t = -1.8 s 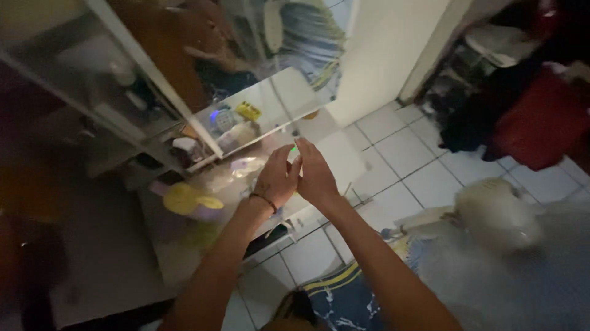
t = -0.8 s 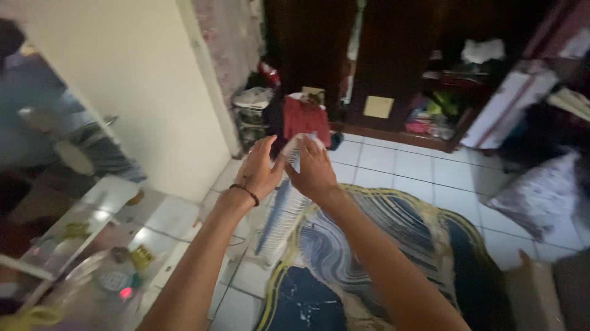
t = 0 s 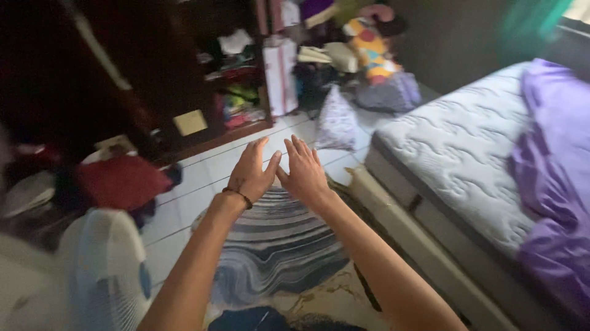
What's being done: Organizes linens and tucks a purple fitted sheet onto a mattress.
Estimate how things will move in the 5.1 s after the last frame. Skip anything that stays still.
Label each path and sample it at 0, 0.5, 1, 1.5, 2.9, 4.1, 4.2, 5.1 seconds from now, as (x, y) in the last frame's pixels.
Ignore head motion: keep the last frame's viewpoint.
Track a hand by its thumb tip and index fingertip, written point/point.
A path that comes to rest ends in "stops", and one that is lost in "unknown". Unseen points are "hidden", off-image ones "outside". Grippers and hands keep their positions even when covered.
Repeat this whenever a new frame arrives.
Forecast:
left hand: (280, 153)/(267, 138) (354, 135)/(349, 119) (459, 168)/(459, 146) outside outside outside outside outside
right hand: (278, 168)/(287, 141) (348, 150)/(367, 127) (445, 183)/(480, 167) outside outside outside outside outside

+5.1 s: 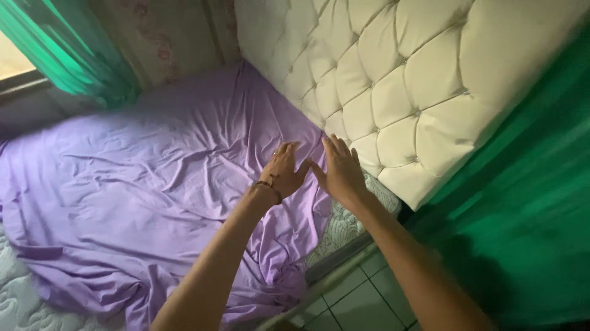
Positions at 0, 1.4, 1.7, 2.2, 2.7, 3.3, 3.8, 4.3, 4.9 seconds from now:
purple fitted sheet: (161, 188) (161, 188) (161, 188) (226, 237) (240, 228) (264, 215) (277, 212) (282, 219) (282, 224)
left hand: (309, 161)/(299, 143) (322, 176)/(311, 170) (323, 190)/(313, 183) (318, 201)/(315, 203) (338, 193)/(337, 195) (371, 188)/(367, 187) (393, 203)/(386, 198) (396, 217)/(396, 207) (392, 216)/(385, 200)
right hand: (313, 165)/(325, 139) (329, 173)/(326, 158) (327, 186)/(316, 175) (322, 197)/(318, 197) (336, 191)/(332, 192) (365, 179)/(356, 170) (385, 189)/(381, 186) (389, 197)/(389, 191) (383, 209)/(388, 196)

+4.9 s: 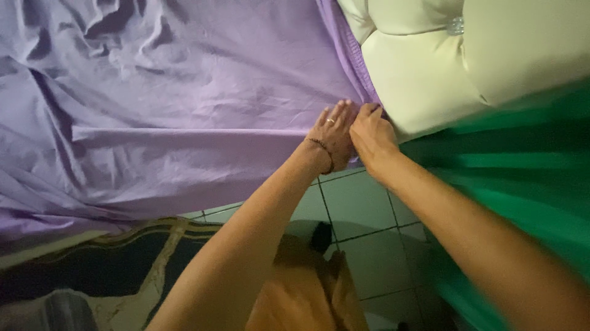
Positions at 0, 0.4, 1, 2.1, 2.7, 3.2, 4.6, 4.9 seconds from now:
purple fitted sheet: (166, 106) (163, 108) (176, 90) (190, 63) (178, 70) (159, 71) (180, 99) (188, 108)
left hand: (358, 144)/(362, 111) (348, 129)/(362, 105) (354, 122)/(372, 104) (368, 131)/(380, 105) (358, 152)/(369, 126) (330, 163)/(339, 133) (321, 168)/(322, 168) (324, 171)/(327, 169)
right hand: (353, 125)/(372, 104) (360, 119)/(366, 112) (350, 130)/(361, 110) (364, 128)/(383, 105) (362, 149)/(369, 128) (332, 167)/(354, 138) (366, 153)/(366, 147) (372, 154)/(371, 146)

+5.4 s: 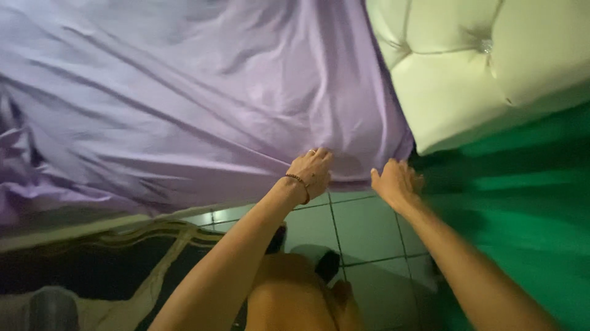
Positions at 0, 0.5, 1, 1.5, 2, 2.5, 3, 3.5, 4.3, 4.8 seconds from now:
purple fitted sheet: (207, 101) outside stops
left hand: (324, 174)/(328, 159) (256, 164)/(254, 141) (148, 175)/(134, 149) outside outside outside outside outside outside outside
right hand: (374, 172)/(389, 171) (303, 153)/(318, 130) (226, 153)/(242, 129) (59, 168)/(89, 122) outside outside outside outside outside outside

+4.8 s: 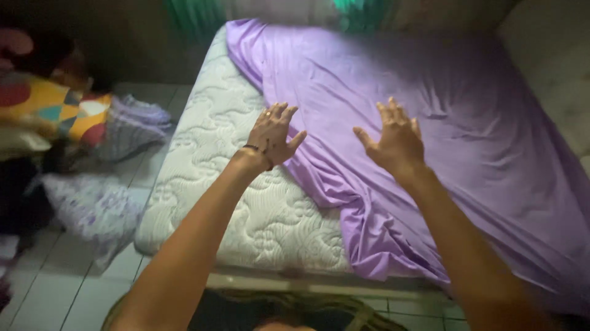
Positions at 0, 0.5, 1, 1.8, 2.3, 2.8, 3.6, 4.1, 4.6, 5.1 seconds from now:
purple fitted sheet: (415, 138) (415, 138) (415, 138) (415, 138) (393, 202) (396, 202) (366, 196) (346, 199) (318, 214) (305, 219)
left hand: (303, 133)/(295, 105) (293, 133)/(290, 108) (297, 159)/(295, 139) (302, 185)/(304, 170) (307, 186)/(307, 177) (301, 184)/(301, 186) (266, 202)/(265, 197) (245, 226)/(243, 221) (211, 245)/(208, 241) (197, 250)/(195, 246)
right hand: (357, 130)/(380, 107) (333, 136)/(356, 116) (331, 156)/(347, 139) (316, 197)/(325, 184) (319, 202)/(324, 190) (322, 202)/(326, 203) (280, 212)/(283, 216) (258, 239)/(259, 240) (219, 262)/(220, 260) (203, 265)/(204, 265)

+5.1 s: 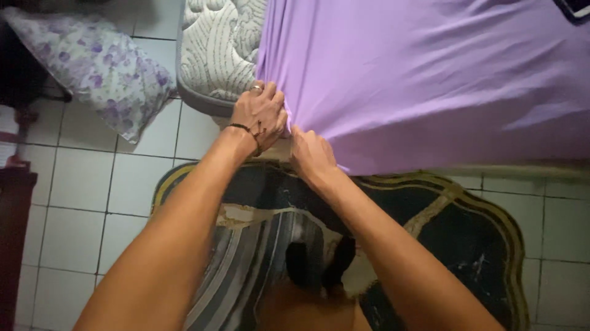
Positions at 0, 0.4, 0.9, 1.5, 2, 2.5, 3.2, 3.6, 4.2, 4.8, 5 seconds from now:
purple fitted sheet: (419, 78) (425, 75) (453, 40) outside stops
left hand: (288, 113)/(282, 108) (278, 116)/(274, 111) (278, 115)/(274, 99) outside unknown
right hand: (298, 138)/(294, 138) (299, 145)/(296, 144) (296, 135)/(303, 122) (408, 34)/(433, 1) unknown

